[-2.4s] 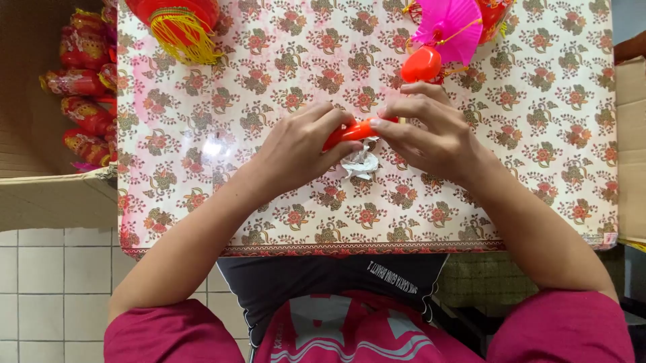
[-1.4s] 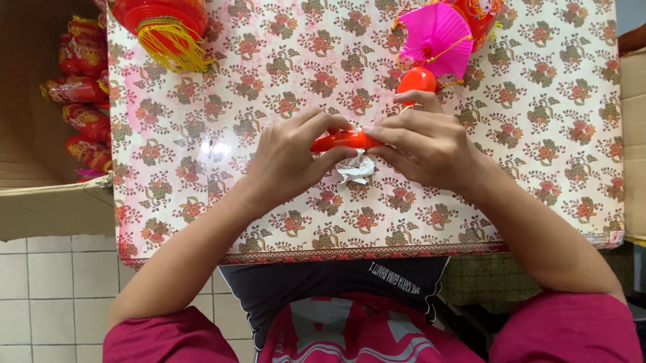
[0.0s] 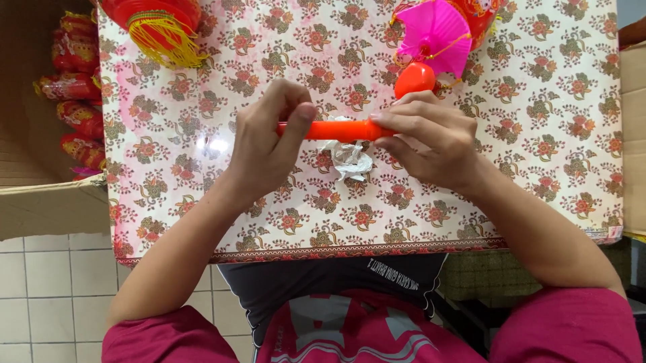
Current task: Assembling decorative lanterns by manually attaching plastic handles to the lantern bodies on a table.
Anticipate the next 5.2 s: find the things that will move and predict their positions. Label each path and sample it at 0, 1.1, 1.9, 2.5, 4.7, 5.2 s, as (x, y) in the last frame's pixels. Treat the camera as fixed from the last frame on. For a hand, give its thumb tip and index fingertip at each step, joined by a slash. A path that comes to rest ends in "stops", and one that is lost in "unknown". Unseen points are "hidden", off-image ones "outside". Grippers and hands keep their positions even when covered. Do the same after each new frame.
orange plastic handle tube: (328, 130) (333, 124) (338, 129) (336, 133) (334, 104) (333, 103)
red lantern with pink pleated top: (449, 28) (449, 28) (449, 28) (449, 28) hidden (417, 55)
small orange handle cap: (382, 128) (383, 124) (384, 125) (378, 128) (356, 86) (357, 83)
left hand: (311, 106)/(310, 112) (347, 132)/(338, 105) (338, 133)/(334, 120) (351, 151)/(331, 128) (329, 115)/(335, 122) (330, 113)/(336, 115)

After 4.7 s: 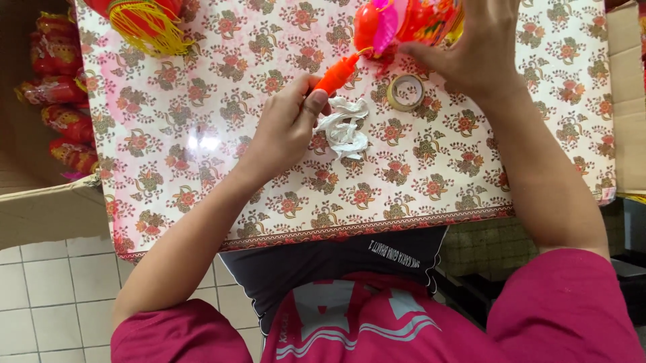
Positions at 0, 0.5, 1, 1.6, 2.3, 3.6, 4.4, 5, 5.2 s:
orange plastic handle tube: (328, 83) (327, 81) (325, 91) (331, 104) (348, 116) (335, 126) (344, 121) (338, 126) (328, 103)
small orange handle cap: (349, 63) (351, 59) (361, 66) (358, 102) (378, 112) (371, 121) (363, 118) (392, 104) (363, 105)
blue and white battery: hidden hidden hidden hidden hidden hidden hidden (352, 118) (341, 93)
left hand: (324, 94)/(330, 102) (325, 91)/(331, 94) (333, 95)/(336, 74) (344, 113)/(329, 101) (344, 124)/(349, 100) (352, 140)/(350, 110) (347, 122)/(352, 118) (338, 116)/(336, 139) (335, 104)/(343, 103)

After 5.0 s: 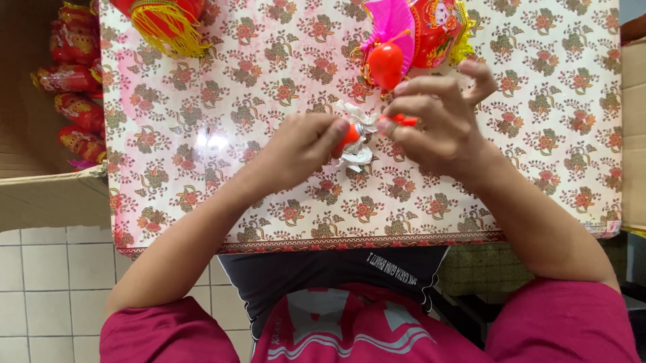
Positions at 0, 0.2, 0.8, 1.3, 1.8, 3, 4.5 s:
orange plastic handle tube: (344, 138) (337, 115) (342, 136) (325, 118) (328, 120) (289, 84) (332, 117)
small orange handle cap: (400, 121) (371, 119) (364, 116) stops
blue and white battery: (359, 131) (348, 108) (375, 128) (420, 101) (404, 107) stops
left hand: (346, 128)/(341, 151) (343, 117)/(351, 116) (355, 138)/(360, 131) (343, 115)/(344, 109) (351, 129)/(344, 110) (303, 78)/(302, 50) (335, 129)/(333, 109)
right hand: (378, 110)/(382, 122) (363, 115)/(364, 104) (379, 128)/(380, 118) (426, 96)/(429, 101) (383, 121)/(392, 104) (438, 112)/(441, 111) (367, 116)/(361, 111)

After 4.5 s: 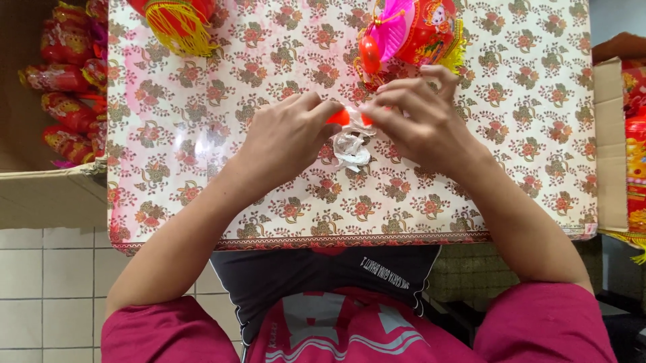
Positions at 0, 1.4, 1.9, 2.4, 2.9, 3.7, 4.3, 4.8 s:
orange plastic handle tube: (336, 118) (334, 132) (335, 121) (339, 117) (340, 123) (355, 125) (279, 67) (284, 69)
red lantern with pink pleated top: (416, 30) (416, 30) (416, 30) (416, 30) (416, 30) (416, 30) (392, 58) (373, 65)
crumpled white tissue: (351, 144) (351, 144) (351, 144) (351, 144) (351, 144) (351, 144) (360, 127) (369, 113)
small orange handle cap: (367, 117) (368, 128) (378, 121) (385, 117) (384, 120) (390, 120) (298, 47) (282, 36)
left hand: (339, 130)/(338, 111) (354, 152)/(312, 139) (338, 137)/(322, 109) (346, 129)/(331, 106) (347, 131)/(333, 117) (351, 122)/(341, 123) (296, 70)/(280, 74) (329, 83)/(315, 55)
right hand: (370, 119)/(364, 113) (364, 137)/(370, 126) (372, 128)/(379, 113) (377, 122)/(383, 108) (382, 125)/(389, 112) (387, 137)/(405, 121) (361, 135)/(371, 153) (417, 70)/(413, 33)

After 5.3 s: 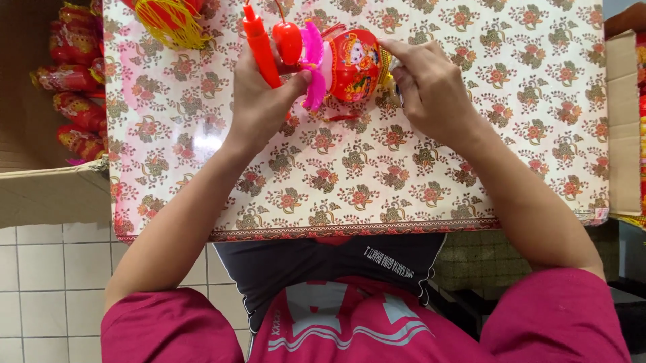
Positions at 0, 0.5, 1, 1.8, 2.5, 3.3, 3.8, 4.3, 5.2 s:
orange plastic handle tube: (263, 58) (289, 68) (286, 67) (274, 67) (264, 55) (264, 55) (259, 58) (262, 58) (246, 57)
red lantern with pink pleated top: (345, 65) (359, 99) (346, 106) (335, 99) (340, 87) (335, 92) (337, 91) (330, 90) (319, 98)
crumpled white tissue: (370, 83) (380, 62) (357, 82) (347, 89) (365, 51) (360, 62) (359, 72) (358, 81) (344, 113)
small orange handle cap: (250, 18) (287, 29) (285, 33) hidden hidden hidden hidden hidden hidden
left hand: (314, 71)/(295, 48) (332, 95)/(315, 79) (327, 94)/(318, 72) (314, 85)/(306, 54) (310, 77)/(296, 71) (309, 78)/(299, 71) (304, 64)/(299, 56) (308, 73)/(299, 61) (296, 74)/(271, 71)
right hand: (399, 69)/(386, 40) (391, 71)/(381, 28) (362, 106)/(360, 46) (353, 112)/(344, 88) (371, 89)/(365, 54) (364, 101)/(343, 82) (344, 131)/(354, 66) (334, 142)/(325, 110) (327, 148)/(311, 149)

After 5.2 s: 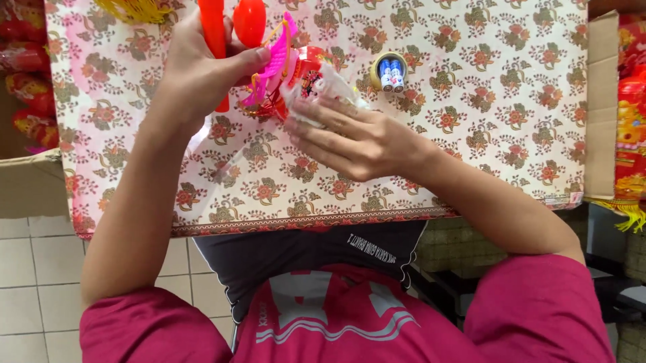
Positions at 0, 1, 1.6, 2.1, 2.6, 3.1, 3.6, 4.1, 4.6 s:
orange plastic handle tube: (214, 30) (250, 50) (298, 137) (315, 160) (329, 178) (294, 96) (239, 26) (216, 27) (216, 20)
red lantern with pink pleated top: (298, 79) (333, 86) (339, 87) (328, 91) (343, 105) (341, 109) (307, 66) (299, 61) (304, 73)
crumpled white tissue: (325, 96) (372, 61) hidden hidden (380, 104) (374, 76) (332, 74) (346, 54) (315, 65)
small orange handle cap: hidden (250, 12) (314, 151) (336, 179) (348, 195) hidden hidden hidden outside
left hand: (272, 51)/(243, 47) (295, 82)/(279, 38) (311, 106)/(301, 102) (320, 112)/(308, 127) (333, 127)/(321, 147) (309, 105)/(306, 82) (278, 47)/(267, 32) (262, 27)/(242, 16) (268, 35)/(253, 32)
right hand: (308, 134)/(290, 135) (387, 50)/(389, 46) (370, 77)/(345, 54) (385, 134)/(331, 48) (405, 119)/(327, 67) (381, 62)/(374, 63) (337, 93)/(335, 65) (358, 59)/(362, 46) (338, 87)/(328, 71)

